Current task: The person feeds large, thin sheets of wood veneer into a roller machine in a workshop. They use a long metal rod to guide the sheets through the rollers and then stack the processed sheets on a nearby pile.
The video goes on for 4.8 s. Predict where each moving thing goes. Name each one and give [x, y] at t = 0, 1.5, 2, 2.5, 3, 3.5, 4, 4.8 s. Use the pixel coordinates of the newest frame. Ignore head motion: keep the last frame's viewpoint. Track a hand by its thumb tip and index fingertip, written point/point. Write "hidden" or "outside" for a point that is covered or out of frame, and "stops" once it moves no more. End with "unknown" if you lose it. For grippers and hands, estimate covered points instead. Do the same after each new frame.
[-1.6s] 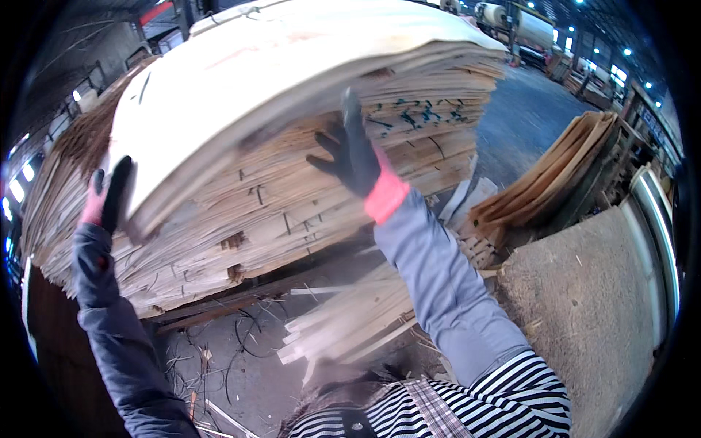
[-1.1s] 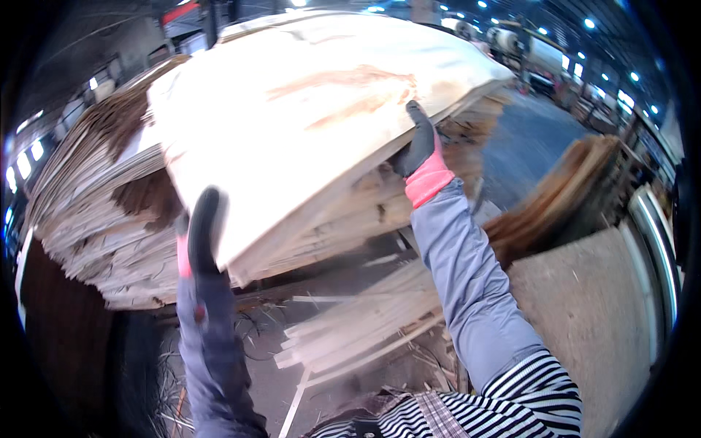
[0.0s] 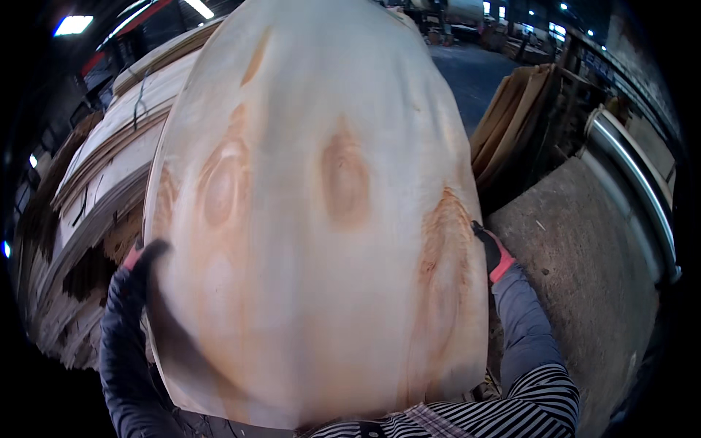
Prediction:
bundle of veneer sheets: [318, 197] [390, 376] [405, 364] [412, 372] [453, 378] [538, 347] [544, 345] [544, 345]
cracked streaky veneer sheet: hidden hidden hidden hidden hidden hidden [312, 297] [250, 325]
left hand: [148, 212]/[138, 208] [233, 305]/[234, 292] [269, 285]/[269, 271] [281, 292]/[283, 277] [338, 273]/[342, 256] [426, 231]/[429, 215] [291, 324]/[268, 295] [218, 371]/[212, 360]
right hand: [477, 227]/[464, 227] outside outside outside outside outside unknown

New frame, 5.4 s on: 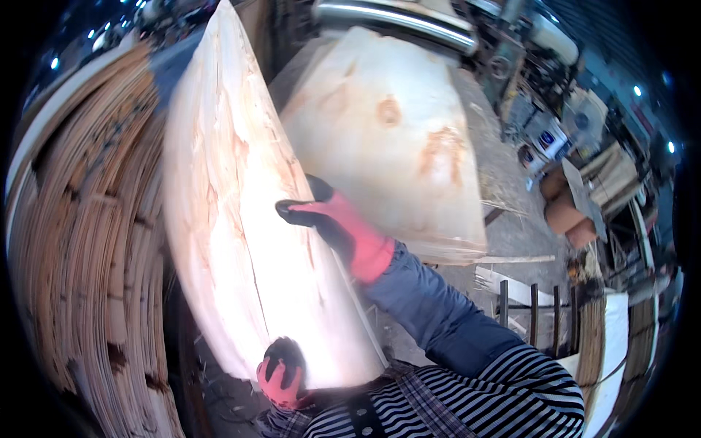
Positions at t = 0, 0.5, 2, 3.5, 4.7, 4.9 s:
cracked streaky veneer sheet: [252, 219] [365, 143] [363, 112] stops
left hand: [319, 385]/[299, 366] [440, 267]/[449, 247] [486, 142]/[478, 145] [489, 161]/[481, 163] [504, 181]/[501, 186] [495, 173]/[490, 176]
right hand: [291, 208]/[281, 186] [484, 175]/[490, 162] [508, 111]/[500, 104] [466, 47]/[461, 49] [476, 52]/[474, 52] [480, 39]/[478, 41]

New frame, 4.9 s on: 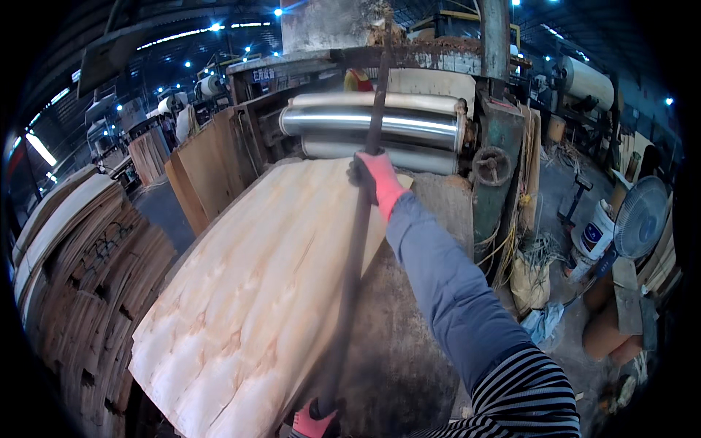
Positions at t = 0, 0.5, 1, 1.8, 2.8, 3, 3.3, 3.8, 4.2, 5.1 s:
bundle of veneer sheets: [375, 235] [375, 235] [375, 235] [375, 235] [375, 235] [375, 235] [375, 235] [209, 360] [223, 321] [191, 296]
cracked streaky veneer sheet: [263, 274] [263, 274] [263, 274] [263, 274] [227, 328] [200, 329] [190, 293] [185, 259] [235, 219] [186, 188]
long metal rod: [363, 214] [359, 209] [370, 211] [462, 322] [456, 256] stops
left hand: [336, 406]/[331, 406] [343, 376]/[340, 381] [361, 390]/[360, 395] outside/[385, 434] [137, 371]/[136, 363] [111, 358]/[114, 348] [137, 327]/[139, 317] [153, 347]/[153, 333] [150, 347]/[151, 333] [148, 343]/[159, 346]
right hand: [354, 152]/[357, 156] [348, 158]/[353, 156] [366, 173]/[373, 169] [466, 276]/[490, 246] [174, 425]/[175, 399] [162, 416]/[162, 394] [150, 392]/[145, 369] [164, 334]/[161, 314] [224, 272]/[227, 257] outside

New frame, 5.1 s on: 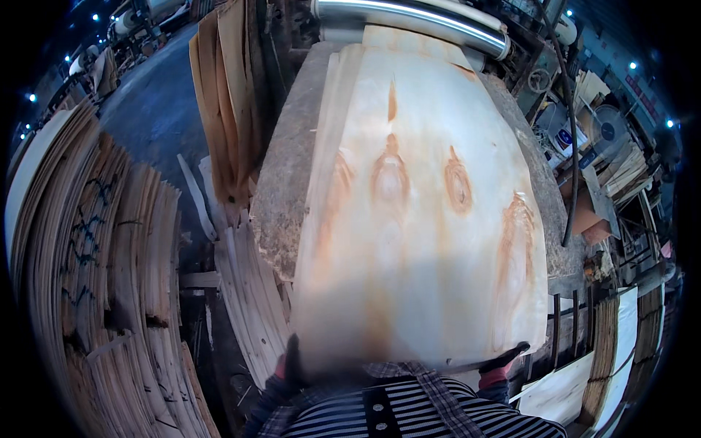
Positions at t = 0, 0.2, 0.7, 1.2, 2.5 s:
bundle of veneer sheets: [416, 203] [409, 181] [327, 135] stops
veneer sheet with oval knots: hidden hidden [417, 151] [375, 186] hidden
left hand: [297, 342]/[304, 332] [286, 298]/[290, 293] [309, 253]/[299, 232] [263, 231]/[271, 218] [330, 224]/[337, 190]
right hand: [526, 345]/[511, 329] [520, 327]/[509, 313] [520, 289]/[506, 283] [489, 285]/[509, 269] [459, 285]/[468, 254]

